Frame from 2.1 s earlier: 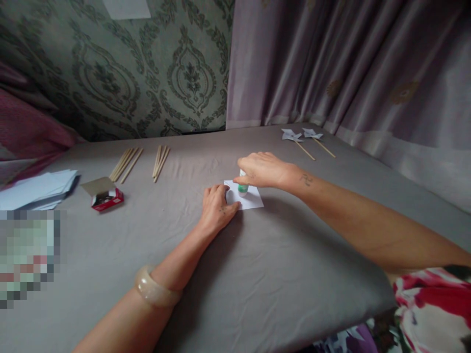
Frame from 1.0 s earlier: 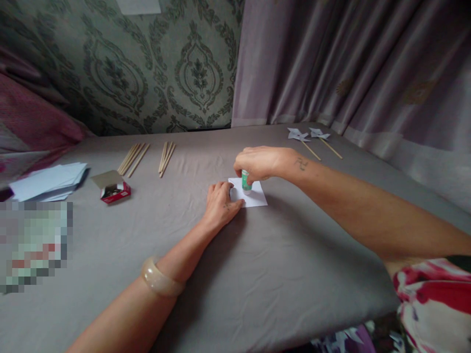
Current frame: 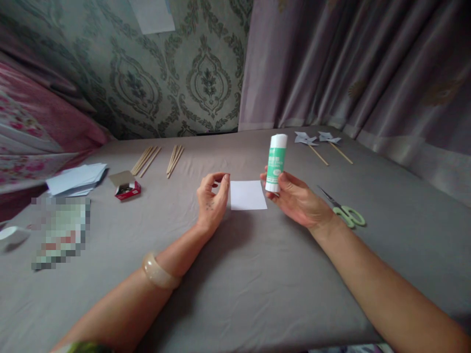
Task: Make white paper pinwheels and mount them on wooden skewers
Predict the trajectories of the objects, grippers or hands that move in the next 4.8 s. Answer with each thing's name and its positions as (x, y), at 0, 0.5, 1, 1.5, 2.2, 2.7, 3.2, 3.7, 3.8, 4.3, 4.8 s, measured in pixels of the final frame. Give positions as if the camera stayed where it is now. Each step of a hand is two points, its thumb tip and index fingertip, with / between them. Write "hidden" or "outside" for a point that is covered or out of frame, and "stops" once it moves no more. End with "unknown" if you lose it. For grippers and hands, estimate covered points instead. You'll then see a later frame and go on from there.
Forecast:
green and white glue stick: (276, 164) (254, 189) (205, 171) (145, 175) (147, 178) stops
left hand: (228, 177)/(229, 179) (260, 197)/(254, 189) (213, 180)/(210, 178) (153, 179)/(153, 179) (156, 182)/(151, 180) (175, 196)/(167, 199) (239, 211)/(245, 208) unknown
right hand: (276, 175)/(263, 173) (255, 201)/(253, 189) (255, 201)/(257, 187) (260, 199)/(258, 193) (264, 197)/(260, 196) (257, 207)/(256, 205) (259, 205)/(257, 207) (258, 206)/(255, 207) (257, 208)/(253, 208) (257, 209)/(255, 212) (260, 203)/(256, 205)

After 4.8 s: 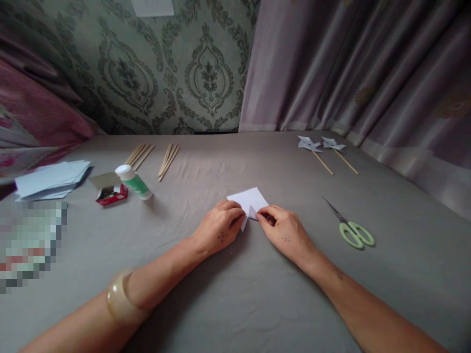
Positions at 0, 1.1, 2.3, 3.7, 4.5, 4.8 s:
right hand: (260, 216)/(256, 218) (260, 213)/(251, 209) (259, 215)/(250, 209) (259, 206)/(250, 211) (273, 203)/(263, 198) (275, 211)/(266, 204)

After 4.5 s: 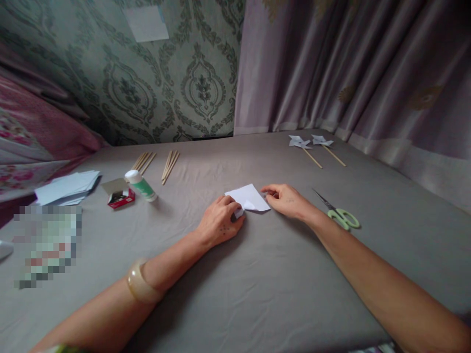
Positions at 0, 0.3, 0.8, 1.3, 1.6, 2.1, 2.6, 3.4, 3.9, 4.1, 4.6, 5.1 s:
left hand: (241, 217)/(243, 211) (235, 213)/(239, 207) (226, 203)/(237, 200) (242, 209)/(245, 205) (242, 212)/(246, 209) (242, 212)/(247, 209) (241, 214)/(246, 211) (243, 217)/(248, 213) (248, 216)/(246, 215) (247, 215)/(247, 209) (247, 216)/(244, 212) (245, 216)/(243, 214)
right hand: (267, 197)/(259, 193) (269, 203)/(261, 199) (261, 215)/(253, 208) (259, 220)/(252, 216) (258, 221)/(251, 217) (254, 222)/(252, 224) (257, 221)/(254, 227) (255, 214)/(254, 219) (257, 221)/(253, 221) (253, 213)/(251, 219) (253, 205)/(251, 204) (251, 202)/(248, 196)

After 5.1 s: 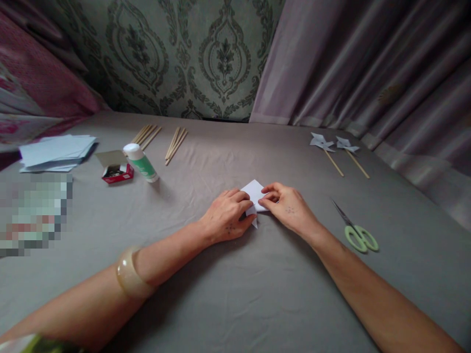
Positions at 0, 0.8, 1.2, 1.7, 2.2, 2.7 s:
left hand: (254, 216)/(251, 212) (254, 215)/(255, 213) (254, 216)/(255, 214) (255, 216)/(256, 214) (254, 216)/(256, 214) (245, 193)/(245, 198)
right hand: (261, 201)/(259, 194) (259, 203)/(255, 204) (259, 203)/(254, 203) (258, 203)/(253, 206) (262, 203)/(255, 209) (263, 203)/(258, 207)

